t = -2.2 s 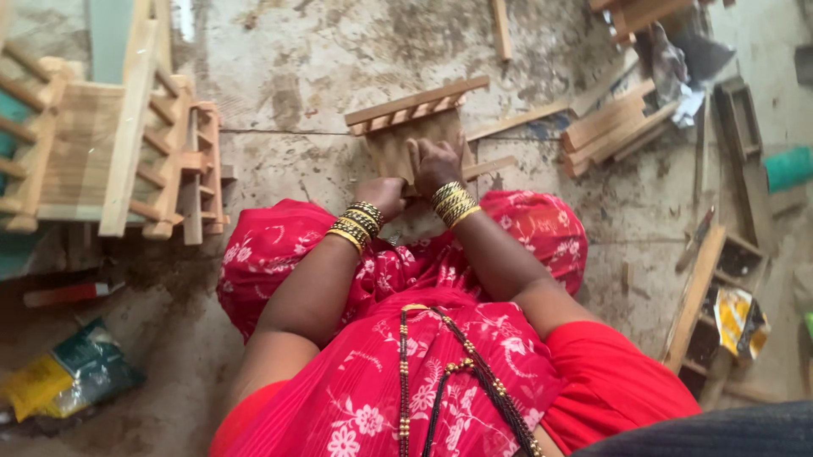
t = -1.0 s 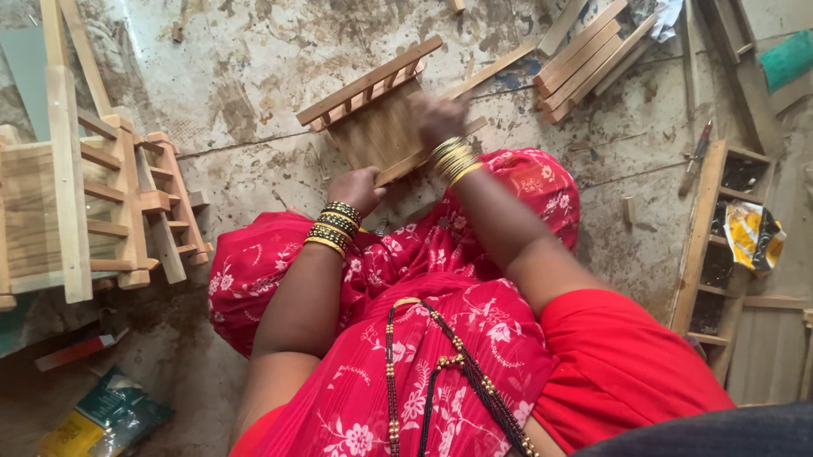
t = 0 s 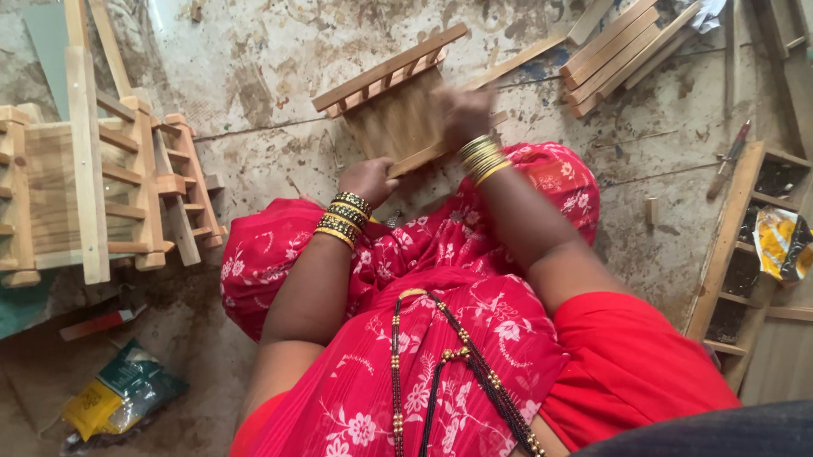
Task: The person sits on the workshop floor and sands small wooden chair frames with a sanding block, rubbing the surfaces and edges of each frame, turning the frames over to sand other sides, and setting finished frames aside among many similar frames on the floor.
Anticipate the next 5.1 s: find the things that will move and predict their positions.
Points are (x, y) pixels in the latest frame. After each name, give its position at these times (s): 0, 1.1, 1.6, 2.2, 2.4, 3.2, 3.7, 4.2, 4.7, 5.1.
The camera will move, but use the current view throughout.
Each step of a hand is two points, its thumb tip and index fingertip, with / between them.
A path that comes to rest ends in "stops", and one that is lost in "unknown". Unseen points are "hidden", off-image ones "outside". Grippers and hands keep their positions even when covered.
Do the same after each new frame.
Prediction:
small wooden frame with slatted rails: (400, 119) (416, 138) (424, 121) (423, 127) (422, 127) (418, 129) (415, 131) (420, 130) (417, 140) (419, 134)
left hand: (398, 184)/(391, 170) (375, 131)/(366, 127) (385, 133)/(376, 128) (384, 124)/(378, 117) (390, 118)/(379, 118) (364, 73)/(308, 84) (357, 73)/(319, 50) (387, 129)/(363, 119) (383, 136)/(371, 137) (381, 133)/(374, 134)
right hand: (439, 92)/(443, 91) (348, 46)/(362, 50) outside/(402, 3) (375, 18)/(387, 26) (367, 23)/(384, 27) (381, 19)/(393, 34) (378, 20)/(394, 28) (377, 22)/(390, 31) (359, 56)/(377, 67) (359, 56)/(374, 62)

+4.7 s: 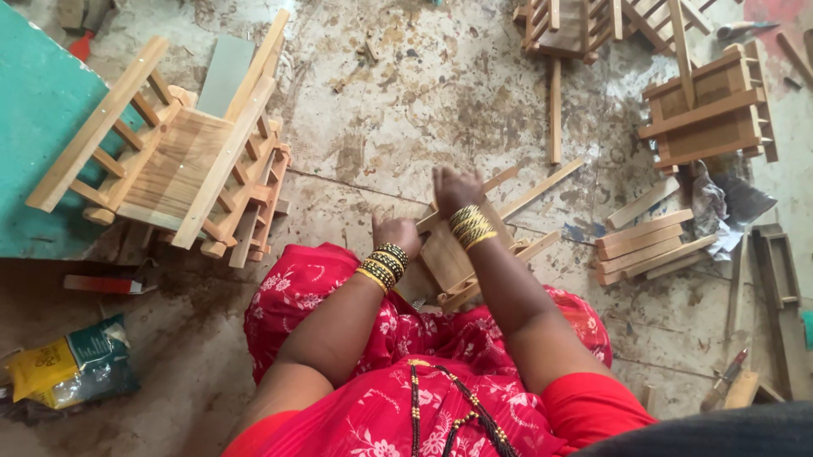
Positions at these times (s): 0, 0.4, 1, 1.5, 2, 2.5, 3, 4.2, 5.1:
small wooden frame with slatted rails: (452, 250) (456, 246) (466, 249) (462, 246) (459, 248) (471, 239) (467, 241) (461, 247) (461, 247)
dark sanding block: hidden hidden (452, 209) (460, 200) (473, 192) (486, 182) hidden hidden hidden
right hand: (435, 168)/(443, 181) (434, 168)/(442, 176) (463, 148)/(459, 158) (454, 152)/(464, 172) (434, 170)/(445, 184) (477, 138)/(489, 150) (464, 146)/(472, 163) (428, 172)/(443, 187) (419, 178)/(434, 191)

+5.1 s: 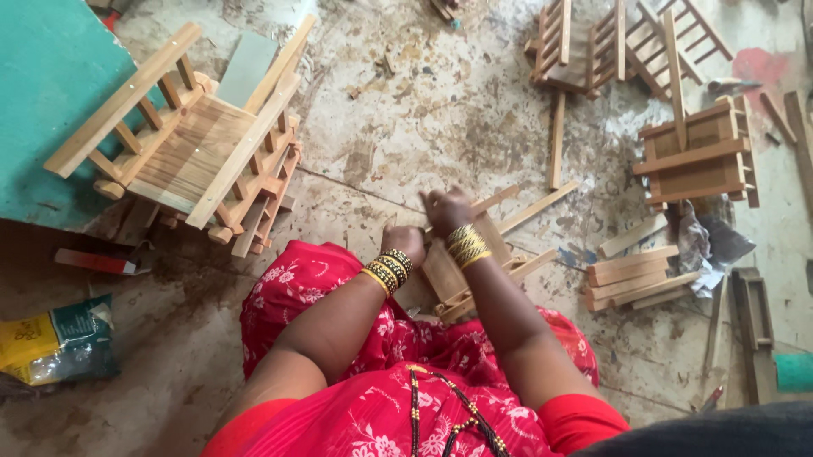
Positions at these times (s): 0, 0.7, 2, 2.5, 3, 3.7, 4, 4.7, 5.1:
small wooden frame with slatted rails: (455, 264) (459, 257) (444, 266) (470, 254) (451, 261) (455, 255) (470, 250) (453, 261) (454, 263)
left hand: (424, 244)/(422, 243) (422, 243)/(419, 240) (409, 249)/(408, 243) (412, 248)/(405, 249) (418, 249)/(410, 241) (417, 249)/(411, 238) (421, 243)/(414, 243) (422, 244)/(417, 238) (420, 251)/(412, 243)
right hand: (420, 192)/(434, 206) (446, 173)/(462, 189) (426, 181)/(436, 199) (407, 203)/(417, 219) (449, 165)/(458, 183) (480, 149)/(486, 168) (407, 195)/(422, 210) (431, 182)/(447, 197) (454, 166)/(461, 180)

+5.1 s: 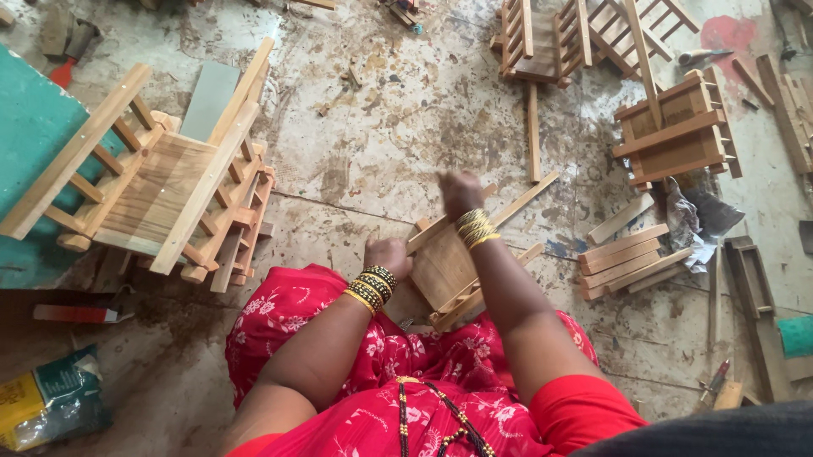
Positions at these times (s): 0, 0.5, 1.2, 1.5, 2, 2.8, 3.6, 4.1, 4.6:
small wooden frame with slatted rails: (447, 265) (457, 257) (444, 265) (442, 268) (447, 267) (449, 259) (442, 263) (454, 257) (463, 244)
left hand: (411, 258)/(403, 250) (412, 247)/(407, 249) (412, 252)/(408, 249) (411, 254)/(407, 252) (411, 248)/(409, 249) (410, 243)/(406, 244) (411, 248)/(407, 244) (413, 251)/(405, 243) (409, 240)/(402, 249)
right hand: (434, 170)/(443, 182) (395, 197)/(411, 212) (422, 180)/(434, 194) (417, 188)/(426, 204) (419, 180)/(433, 192) (397, 190)/(412, 203) (411, 181)/(427, 193) (466, 145)/(472, 162) (390, 198)/(405, 209)

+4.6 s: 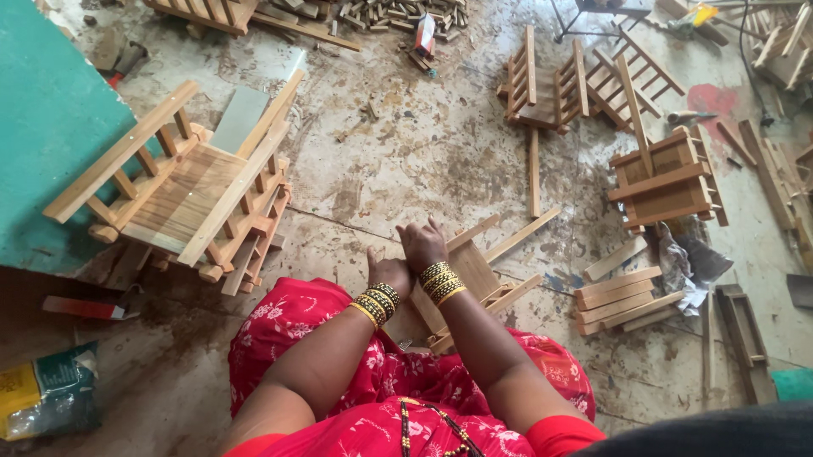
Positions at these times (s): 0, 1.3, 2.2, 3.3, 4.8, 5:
small wooden frame with slatted rails: (464, 277) (451, 299) (461, 287) stops
dark sanding block: hidden hidden hidden (431, 293) (477, 259) (455, 266)
left hand: (411, 269)/(403, 278) (413, 292)/(407, 280) (424, 277)/(416, 273) (437, 276)/(423, 266) (430, 278)/(418, 270) (429, 278)/(417, 270)
right hand: (396, 226)/(409, 238) (456, 200)/(466, 211) (562, 210)/(543, 215) (463, 277)/(476, 273) (469, 272)/(485, 256) (453, 277)/(462, 258)

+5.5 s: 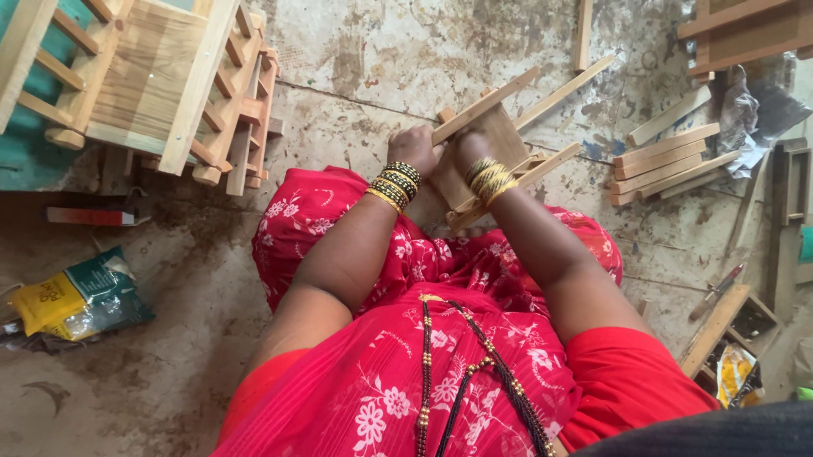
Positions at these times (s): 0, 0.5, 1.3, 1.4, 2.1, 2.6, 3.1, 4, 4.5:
left hand: (446, 144)/(431, 137) (445, 144)/(432, 136) (450, 132)/(436, 126) (451, 130)/(436, 123) (458, 123)/(439, 126) (457, 132)/(439, 134) stops
right hand: (457, 140)/(464, 118) (478, 105)/(494, 107) (473, 108)/(485, 106) (457, 118)/(467, 113) (487, 158)/(495, 146) (469, 159)/(477, 145) (421, 176)/(428, 170) (492, 138)/(499, 140) (487, 126)/(493, 124)

